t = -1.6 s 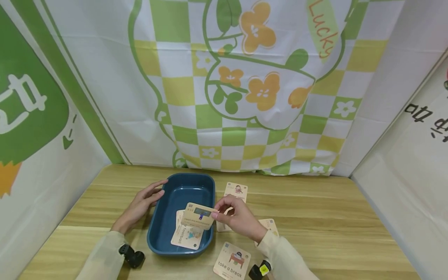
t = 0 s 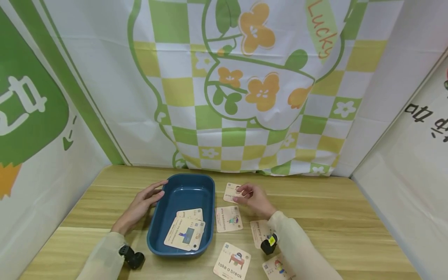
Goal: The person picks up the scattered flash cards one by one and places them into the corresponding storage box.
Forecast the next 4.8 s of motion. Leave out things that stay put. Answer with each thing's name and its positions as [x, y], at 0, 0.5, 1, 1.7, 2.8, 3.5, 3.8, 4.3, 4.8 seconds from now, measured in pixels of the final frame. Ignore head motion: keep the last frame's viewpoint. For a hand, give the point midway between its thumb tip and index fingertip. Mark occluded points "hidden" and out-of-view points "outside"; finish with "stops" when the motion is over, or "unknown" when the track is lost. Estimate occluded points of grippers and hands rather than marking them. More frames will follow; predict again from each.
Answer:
"play the violin" flash card: [234, 193] [236, 193] [235, 193] [236, 194] [238, 193] [240, 191] [242, 190] stops
right hand: [229, 195] [235, 191] [236, 192] [236, 193] [240, 193] [245, 188] [246, 187] stops

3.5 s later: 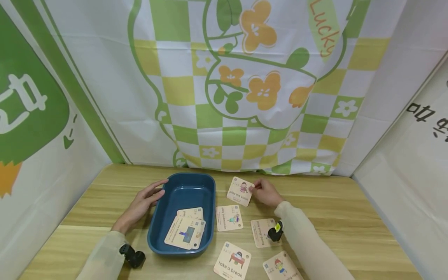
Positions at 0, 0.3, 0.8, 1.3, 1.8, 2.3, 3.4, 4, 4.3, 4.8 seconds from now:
"play the violin" flash card: [240, 191] [243, 189] [244, 190] [243, 188] [237, 191] [223, 196] [202, 202] [200, 210] [203, 219] [190, 232]
right hand: [245, 187] [247, 187] [248, 186] [248, 183] [242, 186] [230, 190] [209, 194] [204, 204] [204, 205] [210, 202]

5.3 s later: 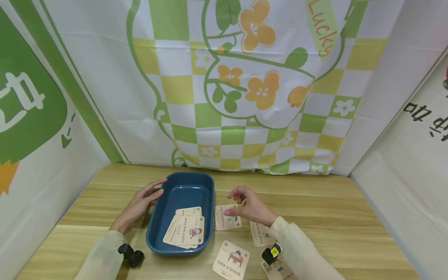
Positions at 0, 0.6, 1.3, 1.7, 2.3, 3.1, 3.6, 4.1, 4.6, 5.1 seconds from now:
"play badminton" flash card: [227, 218] [227, 218] [228, 217] [229, 216] [229, 214] [234, 212] [236, 204] [230, 202] [216, 196] [206, 196]
right hand: [220, 204] [228, 212] [228, 214] [229, 213] [232, 207] [235, 205] [239, 199] [234, 198] [221, 192] [211, 192]

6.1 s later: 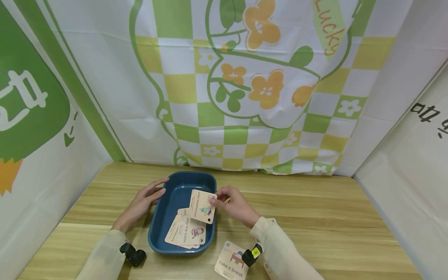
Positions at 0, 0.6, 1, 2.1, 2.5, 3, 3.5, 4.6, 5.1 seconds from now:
"play badminton" flash card: [202, 206] [200, 216] [191, 227] stops
flash card with child in blue and yellow object: [266, 234] [266, 234] [266, 234] [266, 234] [266, 234] [266, 234] [266, 232] [267, 223] [265, 218]
right hand: [205, 199] [202, 204] [205, 203] [231, 206] [244, 212] [255, 224] [262, 229] [266, 213] [264, 208]

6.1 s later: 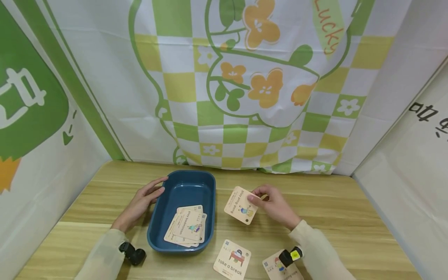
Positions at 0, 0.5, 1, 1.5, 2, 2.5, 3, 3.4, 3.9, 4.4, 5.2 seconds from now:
flash card with child in blue and yellow object: [242, 205] [225, 207] [213, 207] [204, 205] [201, 213] [199, 220] [199, 221] [198, 221] [196, 224] [182, 229] [182, 229]
right hand: [242, 196] [226, 198] [214, 198] [205, 197] [201, 204] [200, 208] [201, 210] [199, 211] [198, 212] [199, 209] [221, 210]

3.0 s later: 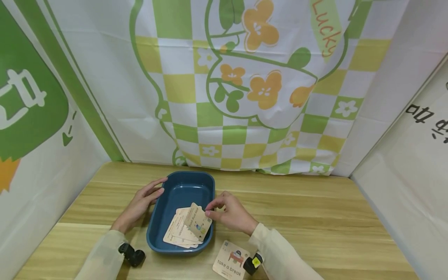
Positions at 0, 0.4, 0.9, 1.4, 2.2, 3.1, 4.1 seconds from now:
flash card with child in blue and yellow object: [198, 222] [198, 222] [195, 225] [182, 230] stops
flash card with red-haired child in yellow: [278, 268] [278, 268] [278, 268] [278, 268] [278, 268] [278, 268] [278, 255]
right hand: [200, 211] [199, 212] [197, 212] [199, 210] [220, 210] [261, 239] [271, 251]

